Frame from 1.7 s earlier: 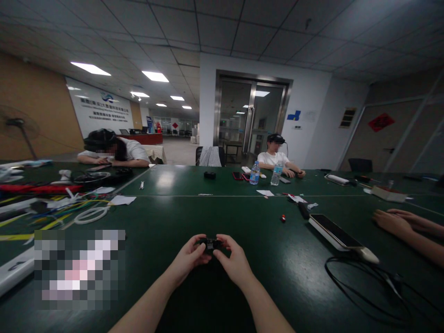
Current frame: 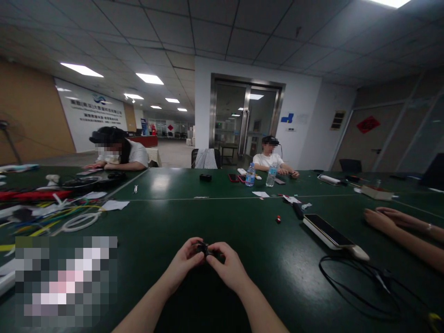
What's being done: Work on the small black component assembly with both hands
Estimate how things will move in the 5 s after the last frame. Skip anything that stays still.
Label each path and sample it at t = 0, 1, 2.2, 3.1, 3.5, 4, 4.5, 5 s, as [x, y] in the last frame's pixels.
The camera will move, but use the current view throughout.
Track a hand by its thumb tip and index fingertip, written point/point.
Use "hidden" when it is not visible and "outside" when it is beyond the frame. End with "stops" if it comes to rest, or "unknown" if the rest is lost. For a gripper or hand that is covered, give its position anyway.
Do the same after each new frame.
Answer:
right hand: [210, 258]/[207, 251] [209, 259]/[207, 251] [215, 247]/[214, 239] [234, 234]/[234, 229] [232, 234]/[232, 231] [217, 244]/[217, 236] [209, 257]/[206, 248] [207, 265]/[204, 249]

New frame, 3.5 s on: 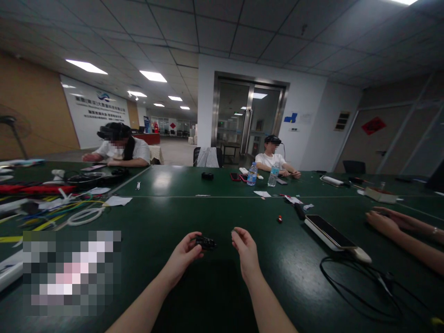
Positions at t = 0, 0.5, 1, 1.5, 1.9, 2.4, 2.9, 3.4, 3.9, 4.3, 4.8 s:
small black component assembly: [205, 242] [208, 243] [206, 246] [208, 252] [207, 251] [208, 251] [208, 251] [206, 245] stops
left hand: [203, 245]/[201, 235] [205, 248]/[203, 236] [206, 248]/[205, 237] [209, 250]/[206, 246] [207, 249]/[205, 243] [209, 251]/[204, 247] [208, 250]/[205, 245] [201, 244]/[204, 238] stops
right hand: [234, 232]/[234, 229] [219, 242]/[219, 234] [210, 254]/[208, 245] [208, 262]/[205, 246] [210, 259]/[206, 245] [209, 261]/[207, 244] [210, 260]/[209, 242] [213, 250]/[210, 240] [212, 252]/[208, 244] stops

